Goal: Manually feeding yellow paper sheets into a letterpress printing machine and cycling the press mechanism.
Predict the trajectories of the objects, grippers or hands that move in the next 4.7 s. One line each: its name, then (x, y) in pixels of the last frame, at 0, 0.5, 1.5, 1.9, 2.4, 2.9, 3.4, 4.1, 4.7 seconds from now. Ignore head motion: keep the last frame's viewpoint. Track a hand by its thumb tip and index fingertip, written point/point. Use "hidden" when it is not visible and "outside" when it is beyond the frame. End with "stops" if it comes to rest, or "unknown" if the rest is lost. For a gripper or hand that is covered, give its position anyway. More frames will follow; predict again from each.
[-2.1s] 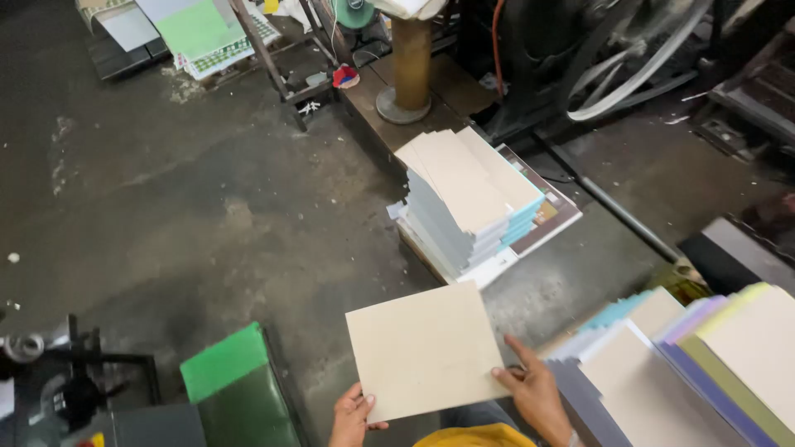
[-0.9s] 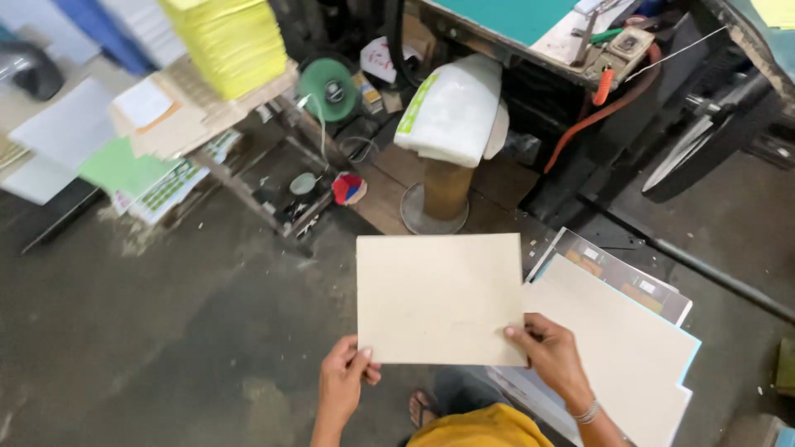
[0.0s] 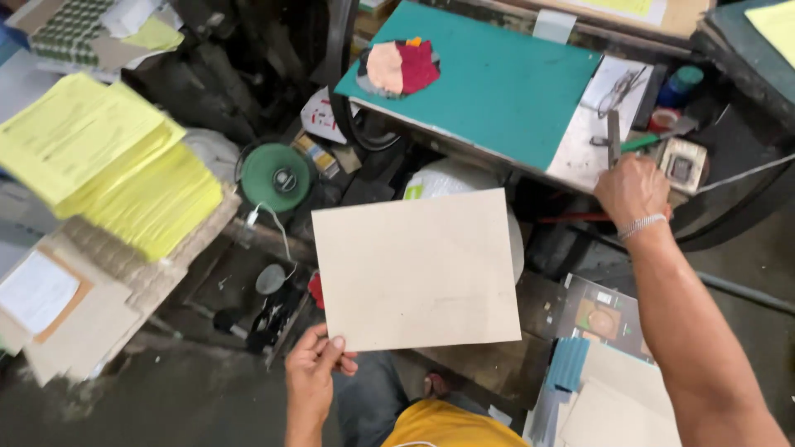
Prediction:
beige cardboard sheet: (417, 271) (450, 103) (510, 115) stops
round patchwork cloth pad: (397, 67) (397, 67) (397, 52) (396, 68) (398, 73) (392, 90) (399, 92) (410, 44) (410, 44)
thin flat metal tool: (614, 139) (529, 132) hidden hidden hidden hidden hidden hidden hidden
yellow printed sheet: hidden outside outside outside outside outside outside (793, 167) (788, 199)
left hand: (340, 335)/(341, 325) (369, 132)/(374, 126) (434, 125)/(429, 83) (417, 124)/(413, 116) (418, 128)/(415, 118) (411, 147)/(410, 128) (412, 142)/(412, 124) (538, 15)/(536, 9) (463, 136)/(470, 79)
right hand: (609, 170)/(623, 170) (549, 172)/(552, 164) (522, 165)/(571, 152) (520, 165)/(567, 154) (520, 170)/(566, 159) (533, 171)/(573, 164) (677, 130)/(679, 111) outside (642, 181)/(645, 162)

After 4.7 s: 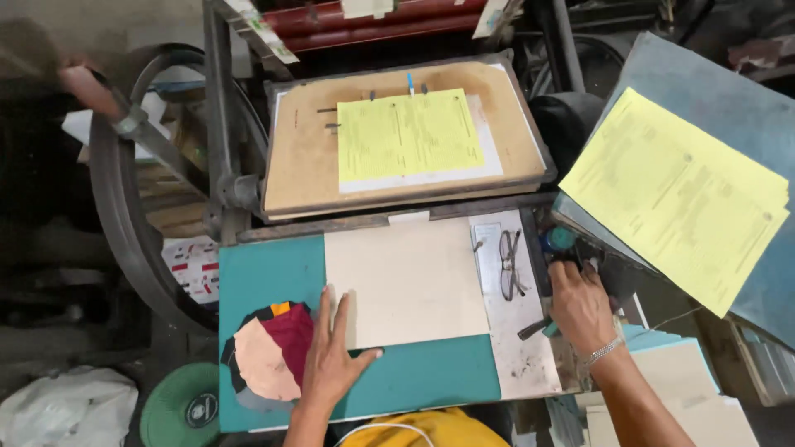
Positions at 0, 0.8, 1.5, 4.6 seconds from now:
press lever with orange handle: (93, 92) (93, 92) (112, 100) hidden
left hand: (378, 354)/(343, 285) (429, 340)/(425, 338) (171, 110)/(99, 66) unknown
right hand: (559, 288)/(554, 270) (448, 341)/(442, 321) (457, 191)/(476, 170) unknown

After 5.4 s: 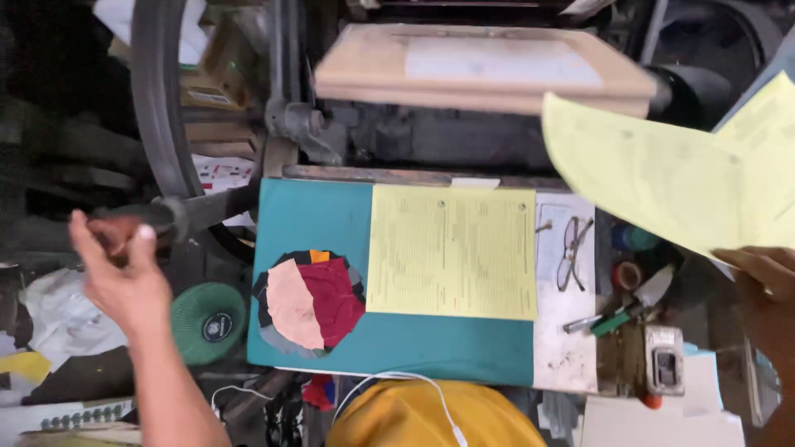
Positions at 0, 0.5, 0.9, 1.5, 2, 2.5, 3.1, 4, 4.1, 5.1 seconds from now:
yellow printed sheet: (665, 180) (494, 85) (482, 89) hidden hidden (462, 168) (464, 254) (464, 254) (464, 254) hidden
yellow printed sheet: hidden (738, 169) (738, 169) outside (697, 223) (503, 94) (463, 248) stops
yellow printed sheet: hidden hidden hidden hidden hidden (743, 178) (743, 178) (704, 206) (699, 209) (487, 81)
left hand: (138, 236)/(88, 233) (413, 322)/(377, 259) (416, 327)/(392, 258) (413, 320)/(385, 253) (453, 212)/(440, 175) (419, 189)/(424, 168) (418, 322)/(388, 263) (429, 249)/(414, 218) (466, 199)/(453, 161) (422, 325)/(388, 263)
right hand: (730, 245)/(718, 244) (577, 111)/(567, 105) (564, 186)/(567, 154) (784, 319)/outside (738, 304)/(731, 296) (594, 122)/(578, 121) (582, 202)/(593, 161) unknown

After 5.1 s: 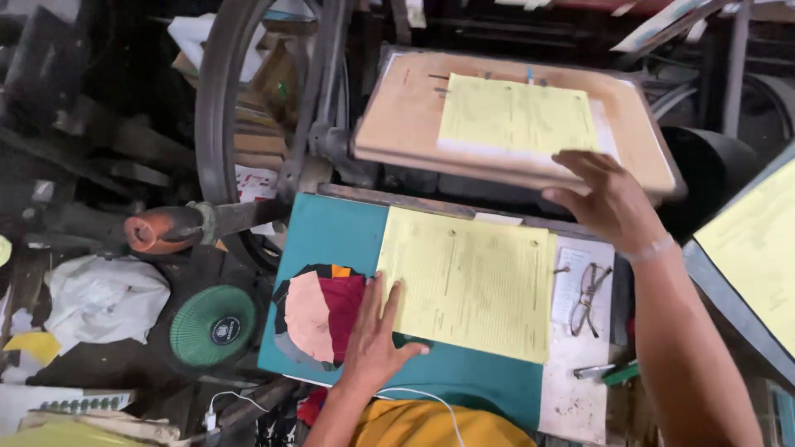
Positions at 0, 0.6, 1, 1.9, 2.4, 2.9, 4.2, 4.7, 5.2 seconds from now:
yellow printed sheet: (518, 118) hidden hidden (466, 290) (465, 280) (465, 280) hidden hidden hidden
yellow printed sheet: (758, 248) (784, 271) (779, 259) (510, 110) hidden hidden (475, 280) stops
yellow printed sheet: hidden hidden hidden (767, 255) (767, 255) outside (517, 106) stops
yellow printed sheet: hidden hidden hidden hidden hidden hidden (749, 251) outside (741, 282)
left hand: (423, 347)/(399, 280) (426, 336)/(404, 276) (449, 244)/(439, 204) (387, 315)/(399, 296) (421, 345)/(404, 284) (429, 318)/(410, 263) (425, 345)/(393, 277) (426, 338)/(409, 281) (473, 245)/(466, 208)
right hand: (553, 196)/(564, 160) (787, 401)/(784, 400) (785, 402)/(791, 384) (562, 149)/(548, 139) (707, 337)/(788, 311) (793, 425)/outside (555, 206)/(563, 161) (791, 401)/outside (777, 379)/(766, 369)

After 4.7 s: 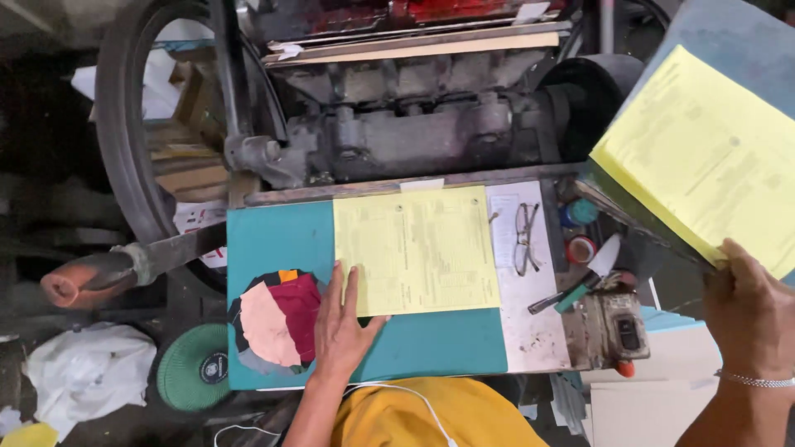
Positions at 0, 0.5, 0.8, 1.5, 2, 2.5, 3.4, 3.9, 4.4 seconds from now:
yellow printed sheet: (402, 76) (406, 79) (408, 80) (424, 249) (424, 249) (424, 249) hidden hidden hidden
yellow printed sheet: (706, 161) (647, 176) (495, 110) (401, 79) hidden hidden (417, 247) (425, 249) (425, 249)
yellow printed sheet: hidden hidden hidden (614, 141) (702, 151) (661, 176) (419, 78) hidden hidden
yellow printed sheet: hidden hidden hidden hidden hidden hidden (674, 136) (674, 136) (710, 158)
left hand: (386, 316)/(351, 266) (397, 213)/(379, 181) (418, 158)/(386, 108) (393, 318)/(348, 265) (399, 320)/(358, 261) (408, 224)/(393, 192) (365, 303)/(363, 279) (399, 320)/(362, 266) (392, 287)/(363, 246)
right hand: (714, 267)/(731, 254) (705, 253)/(693, 248) (564, 152)/(549, 151) (455, 150)/(449, 113) (731, 265)/(744, 241) (729, 262)/(712, 251) (472, 101)/(461, 92) (649, 237)/(715, 189) (725, 289)/(748, 271)

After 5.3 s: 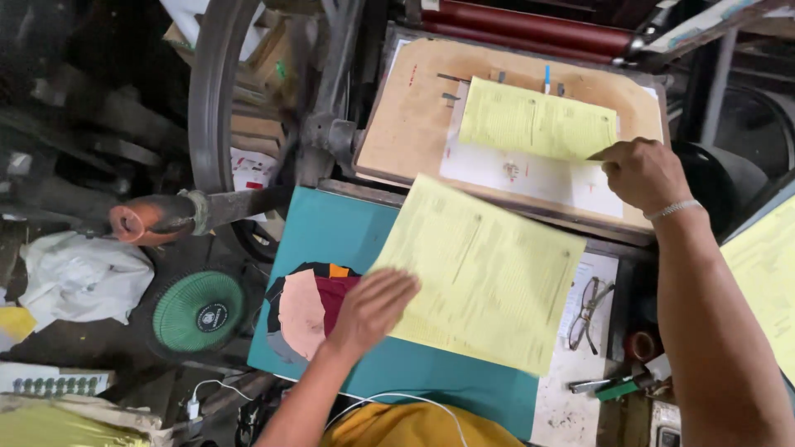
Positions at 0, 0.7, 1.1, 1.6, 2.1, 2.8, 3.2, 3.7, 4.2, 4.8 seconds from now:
yellow printed sheet: (478, 273) (481, 302) (481, 302) (481, 302) hidden hidden hidden hidden hidden hidden
yellow printed sheet: (538, 122) hidden hidden (533, 130) (473, 269) (486, 305) (486, 305) (486, 305) hidden hidden
yellow printed sheet: (764, 273) (764, 273) (786, 300) (641, 234) (546, 118) hidden hidden (540, 126) (476, 280) (483, 295)
yellow printed sheet: hidden hidden hidden hidden (774, 278) (774, 278) (785, 309) (643, 232) (534, 119) hidden
left hand: (398, 294)/(416, 282) (424, 362)/(407, 298) (423, 355)/(404, 285) (525, 201)/(515, 140) (395, 290)/(411, 273) (422, 349)/(409, 294) (425, 350)/(410, 280) (525, 208)/(514, 140) (397, 304)/(412, 289) (430, 352)/(420, 289)
right hand: (612, 161)/(600, 158) (732, 388)/outside (777, 446)/outside (717, 323)/(700, 307) (602, 158)/(591, 153) (710, 389)/outside outside (728, 324)/(709, 310) (596, 161)/(581, 158) (720, 378)/outside

